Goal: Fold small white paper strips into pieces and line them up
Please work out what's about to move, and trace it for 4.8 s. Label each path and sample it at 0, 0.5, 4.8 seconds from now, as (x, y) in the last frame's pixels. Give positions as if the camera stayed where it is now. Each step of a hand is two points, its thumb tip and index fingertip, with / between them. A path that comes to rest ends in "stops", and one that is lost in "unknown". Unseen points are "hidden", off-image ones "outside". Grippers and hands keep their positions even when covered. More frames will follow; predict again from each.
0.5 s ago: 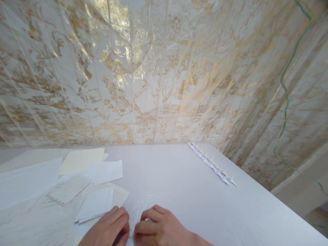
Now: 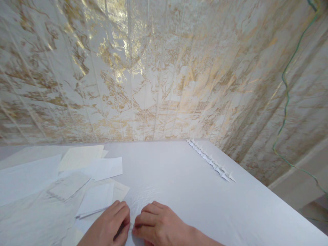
small folded white paper: (131, 228) (132, 227) (142, 215)
right hand: (139, 236)/(137, 238) (139, 240)/(136, 239) (150, 212)/(142, 207)

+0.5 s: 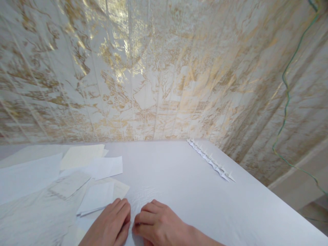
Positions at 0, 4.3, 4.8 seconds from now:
small folded white paper: (132, 226) (141, 213) (139, 214)
right hand: (138, 237)/(136, 237) (150, 211)/(142, 205) (146, 216)/(140, 204)

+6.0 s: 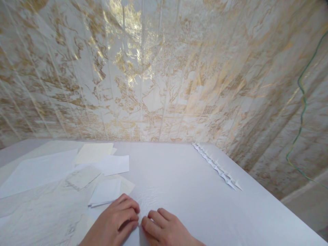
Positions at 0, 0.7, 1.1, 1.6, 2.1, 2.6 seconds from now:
left hand: (139, 220)/(136, 230) (133, 223)/(134, 229) (134, 219)/(135, 226) (134, 219)/(135, 220) (136, 218)/(138, 220) (134, 222)/(142, 227)
right hand: (143, 230)/(146, 233) (149, 236)/(141, 240) (150, 237)/(140, 239) (149, 240)/(141, 242) (141, 241)/(138, 234) (153, 233)/(147, 231)

